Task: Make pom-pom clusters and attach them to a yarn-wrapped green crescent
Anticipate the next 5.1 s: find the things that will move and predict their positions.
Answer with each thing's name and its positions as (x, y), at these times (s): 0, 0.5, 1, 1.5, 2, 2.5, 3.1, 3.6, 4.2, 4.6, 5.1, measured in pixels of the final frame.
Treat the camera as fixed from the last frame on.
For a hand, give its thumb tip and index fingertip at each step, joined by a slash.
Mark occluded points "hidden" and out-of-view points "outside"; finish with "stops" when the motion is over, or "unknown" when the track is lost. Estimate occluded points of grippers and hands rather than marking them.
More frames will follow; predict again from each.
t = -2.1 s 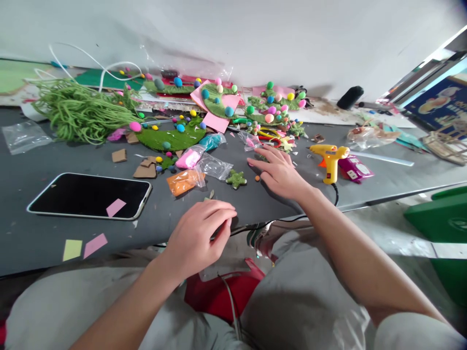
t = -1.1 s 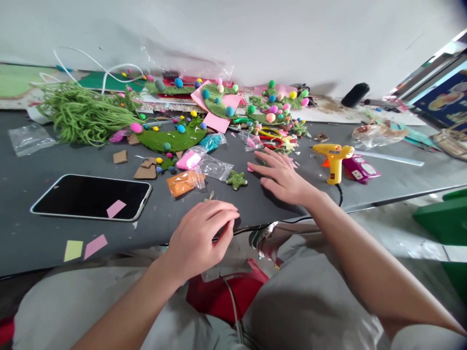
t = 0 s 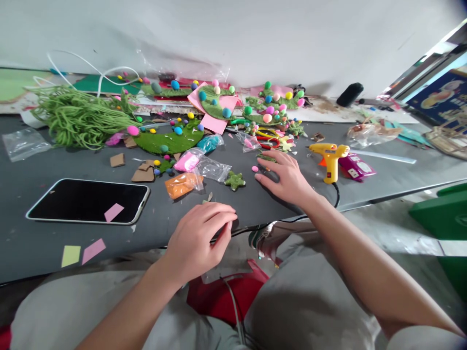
small pink clay ball: (255, 169) (254, 168) (254, 167) (253, 170) (252, 172) (256, 173) (258, 174) (281, 164) (259, 174) (247, 173) (251, 171)
left hand: (228, 223)/(238, 221) (227, 225)/(238, 222) (227, 224)/(237, 221) (227, 225)/(238, 221) (226, 225)/(236, 222) (226, 225)/(237, 222) (226, 224)/(238, 221) (229, 220)/(240, 217) (228, 192)/(237, 190) (240, 185)/(247, 167) (234, 180)/(237, 168)
right hand: (258, 176)/(254, 164) (253, 181)/(247, 167) (256, 175)/(249, 167) (258, 179)/(251, 173) (258, 182)/(251, 172) (261, 179)/(254, 171) (260, 174)/(257, 173) (281, 165)/(277, 160) (254, 176)/(256, 176) (243, 175)/(245, 180) (246, 174)/(248, 174)

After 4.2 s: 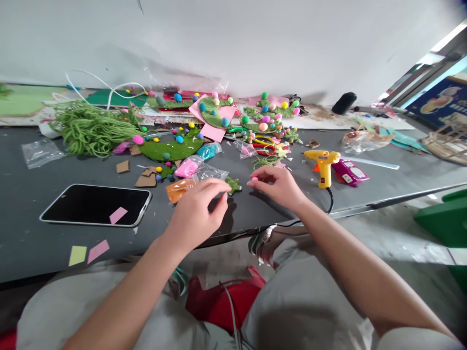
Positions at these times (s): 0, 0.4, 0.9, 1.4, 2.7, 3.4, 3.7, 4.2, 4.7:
small pink clay ball: (254, 180) (242, 179) stops
plastic packet of teal clay: (209, 151) (209, 151) (209, 151) (209, 151) (223, 190) (225, 191) (226, 190) (225, 190) (226, 195)
left hand: (224, 196)/(232, 195) (236, 189)/(242, 173) (230, 185)/(233, 174) (192, 173)/(196, 168) (226, 195)/(227, 180) (229, 196)/(229, 183) (229, 197)/(227, 184) (229, 197)/(228, 185) (229, 200)/(232, 189)
right hand: (249, 182)/(251, 181) (237, 180)/(241, 185) (241, 180)/(243, 180) (250, 160)/(248, 161) (243, 188)/(243, 184) (242, 189)/(243, 194) (246, 183)/(250, 192) (244, 192)/(244, 193) (242, 194)/(244, 190)

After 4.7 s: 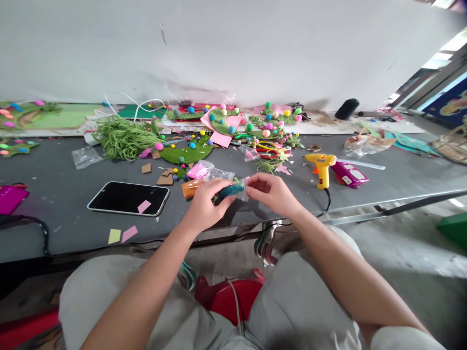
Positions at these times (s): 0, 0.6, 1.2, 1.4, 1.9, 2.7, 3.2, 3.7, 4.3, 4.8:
plastic packet of teal clay: (231, 191) (229, 190) (231, 192) (227, 186) (214, 156) (215, 160) stops
small piece of teal clay: hidden hidden hidden (251, 176) (256, 172) (246, 187) (241, 187) stops
left hand: (234, 195)/(237, 186) (234, 196)/(235, 186) (236, 199)/(236, 183) (231, 191)/(228, 182) (228, 180)/(224, 152) (247, 187)/(243, 180) (242, 184)/(241, 180) (247, 193)/(245, 182) (247, 194)/(244, 185) (245, 190)/(247, 186)
right hand: (244, 189)/(247, 187) (244, 194)/(240, 185) (242, 191)/(239, 191) (258, 173)/(255, 174) (261, 171)/(255, 167) (241, 187)/(242, 185) (242, 189)/(242, 186) (243, 186)/(244, 185) (245, 187)/(243, 184) (247, 183)/(245, 184)

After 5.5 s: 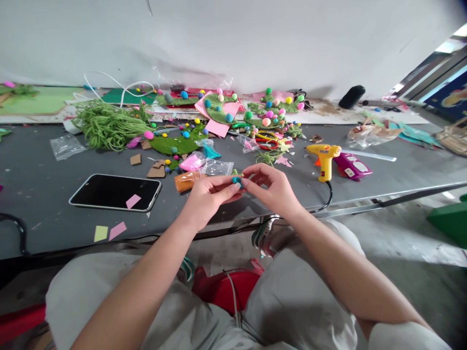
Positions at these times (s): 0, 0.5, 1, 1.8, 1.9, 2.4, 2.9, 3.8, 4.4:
small piece of teal clay: (237, 180) (237, 179) (246, 177) (258, 175) (250, 187) (244, 192) hidden hidden hidden
left hand: (243, 185)/(244, 179) (239, 183)/(241, 175) (232, 184)/(244, 179) (245, 189)/(243, 183) (248, 187)/(250, 187) (243, 189)/(243, 199) (244, 189)/(243, 199) (221, 175)/(217, 175) (217, 176)/(213, 174)
right hand: (241, 181)/(243, 176) (247, 179)/(243, 172) (256, 170)/(256, 182) (254, 180)/(253, 172) (245, 192)/(244, 186) (243, 195)/(241, 194) (240, 197)/(235, 194) (256, 173)/(256, 170) (266, 161)/(265, 168)

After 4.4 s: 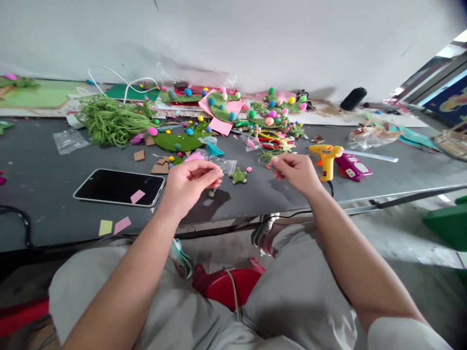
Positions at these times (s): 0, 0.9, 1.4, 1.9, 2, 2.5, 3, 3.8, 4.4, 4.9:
left hand: (223, 173)/(218, 171) (228, 185)/(225, 185) (229, 185)/(227, 186) (230, 185)/(228, 186) (230, 185)/(228, 186) (229, 184)/(228, 186) (229, 183)/(227, 185) (229, 184)/(227, 185) (232, 187)/(229, 189) (230, 188)/(229, 189)
right hand: (270, 160)/(268, 166) (268, 183)/(259, 178) (269, 185)/(256, 177) (267, 190)/(253, 179) (267, 190)/(253, 177) (265, 191)/(255, 177) (264, 193)/(251, 181) (264, 192)/(252, 175) (265, 197)/(250, 179) (278, 185)/(264, 177)

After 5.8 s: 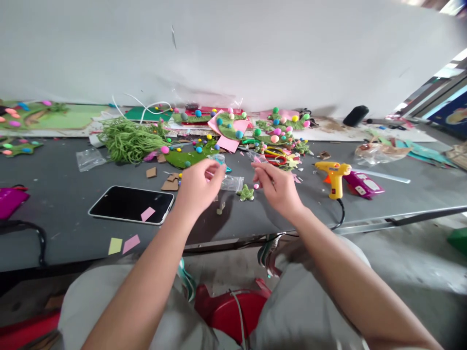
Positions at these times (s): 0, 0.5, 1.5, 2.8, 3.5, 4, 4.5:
plastic packet of teal clay: (223, 165) (228, 161) (236, 166) (240, 177) (230, 170) stops
left hand: (228, 167)/(223, 170) (228, 167)/(226, 148) (236, 172)/(242, 162) (242, 181)/(241, 177) (220, 140)/(222, 140) (206, 183)/(209, 176) (198, 206)/(203, 198)
right hand: (256, 171)/(247, 167) (259, 163)/(252, 158) (247, 166)/(243, 164) (248, 177)/(255, 167) (260, 160)/(263, 158) (260, 153)/(261, 155) (262, 166)/(255, 156)

